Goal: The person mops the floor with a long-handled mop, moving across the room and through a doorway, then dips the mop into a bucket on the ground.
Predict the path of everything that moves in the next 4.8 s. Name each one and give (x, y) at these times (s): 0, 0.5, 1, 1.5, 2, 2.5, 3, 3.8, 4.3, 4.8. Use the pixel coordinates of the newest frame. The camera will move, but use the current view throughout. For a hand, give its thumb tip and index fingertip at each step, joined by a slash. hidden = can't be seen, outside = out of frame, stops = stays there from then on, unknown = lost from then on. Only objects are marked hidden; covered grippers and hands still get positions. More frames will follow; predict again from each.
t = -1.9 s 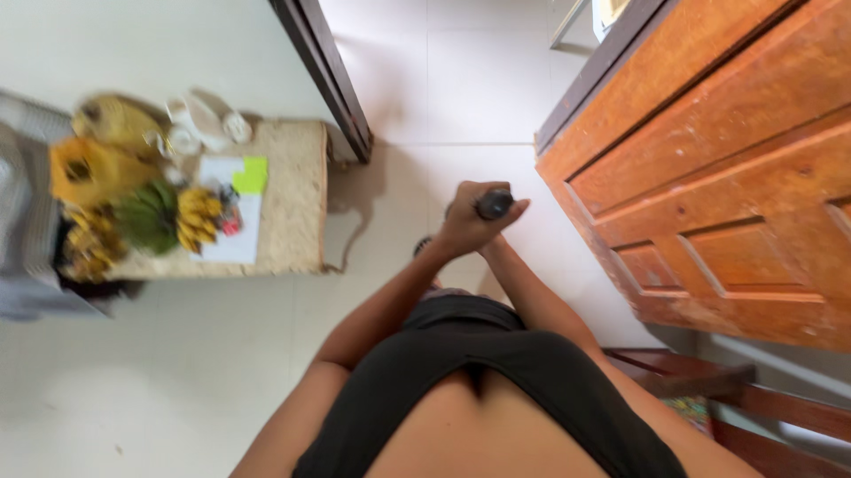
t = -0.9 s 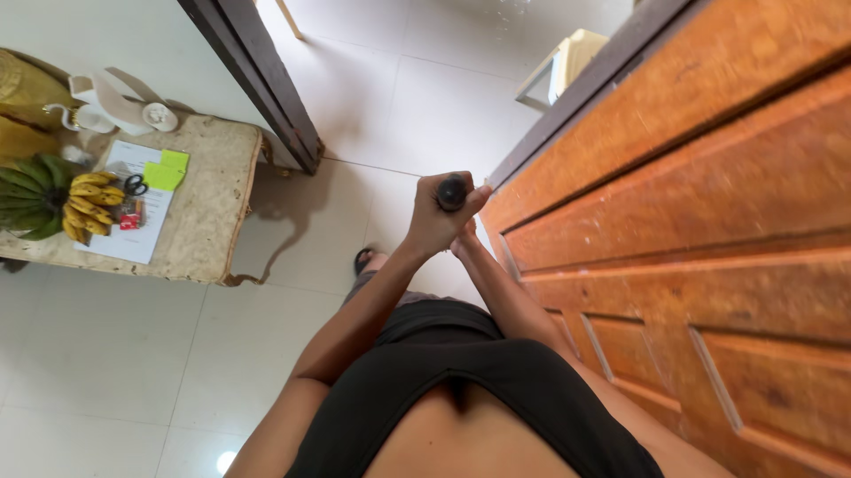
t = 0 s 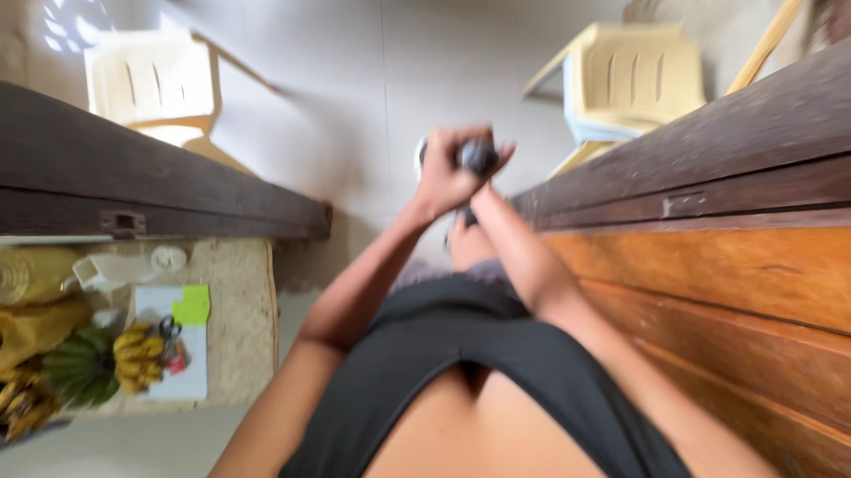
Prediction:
spin mop with black grip and metal pole: (471, 158) (503, 7) outside outside outside outside outside outside outside outside
left hand: (512, 148)/(477, 161) outside outside outside outside outside outside outside outside outside
right hand: (479, 136)/(464, 152) (486, 11)/(484, 25) outside outside outside outside outside outside outside outside

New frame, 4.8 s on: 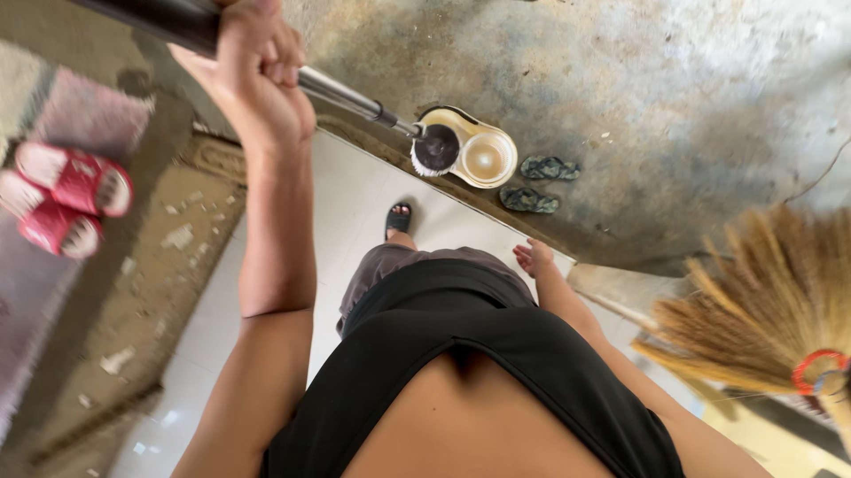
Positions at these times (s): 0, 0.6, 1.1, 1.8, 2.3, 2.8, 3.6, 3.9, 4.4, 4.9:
spin mop with black grip and metal pole: (332, 93) outside outside outside outside outside (463, 6) (458, 26) (454, 45) (453, 58)
left hand: (259, 10)/(265, 25) outside outside outside outside (484, 11)/(479, 6) (473, 36)/(464, 35) (468, 61)/(462, 58) (463, 74)/(463, 68) (462, 85)/(464, 79)
right hand: (524, 234)/(517, 240) (515, 227)/(511, 226) (547, 213)/(543, 214) (533, 194)/(530, 196) outside outside outside outside (442, 6)/(449, 25) (439, 29)/(440, 30)

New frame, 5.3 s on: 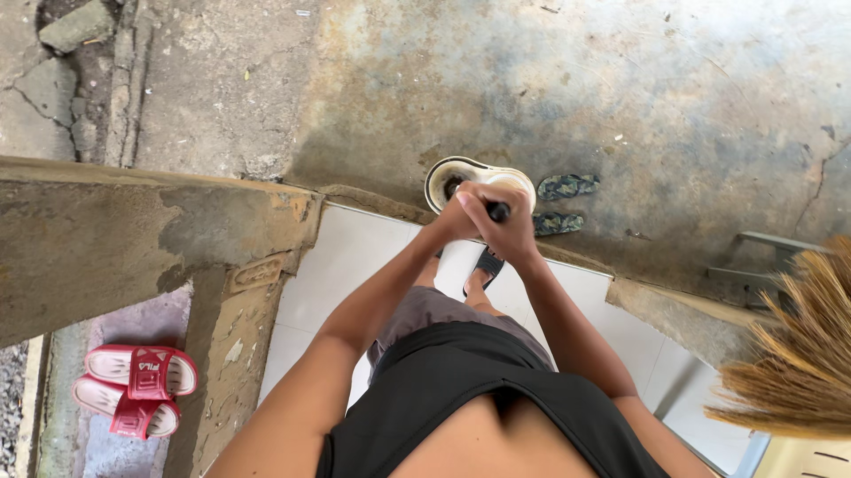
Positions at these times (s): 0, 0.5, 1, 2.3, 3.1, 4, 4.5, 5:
spin mop with black grip and metal pole: (484, 204) (479, 204) (475, 193) (469, 195) (467, 181) (468, 190) (469, 186) (465, 182)
left hand: (497, 215)/(497, 208) (500, 215)/(492, 209) (492, 203)/(480, 200) (489, 216)/(481, 216) (485, 202)/(475, 198) (483, 211)/(478, 208) (497, 214)/(478, 216) (489, 209)/(474, 212)
right hand: (466, 196)/(479, 208) (464, 203)/(480, 215) (461, 191)/(476, 200) (458, 208)/(475, 226) (455, 189)/(466, 198) (460, 194)/(477, 204) (468, 205)/(475, 230) (461, 199)/(469, 218)

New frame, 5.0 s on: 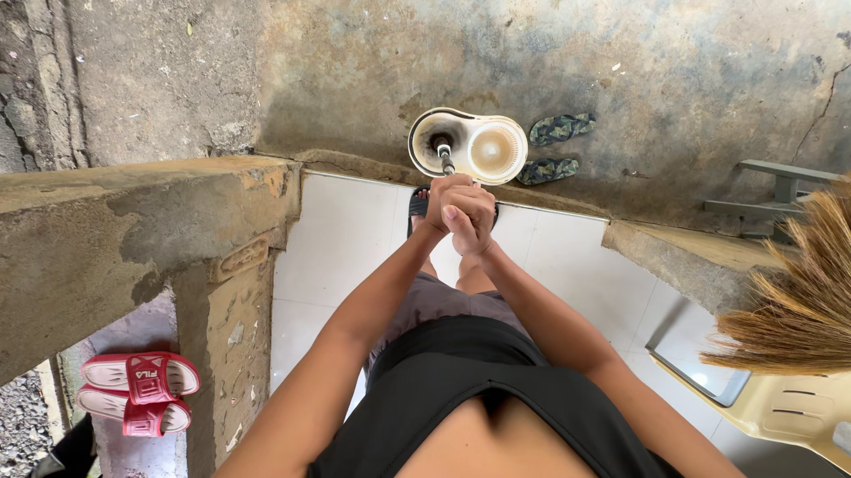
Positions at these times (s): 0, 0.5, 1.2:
right hand: (446, 206)/(457, 222) (451, 186)/(459, 203) (452, 179)/(456, 193)

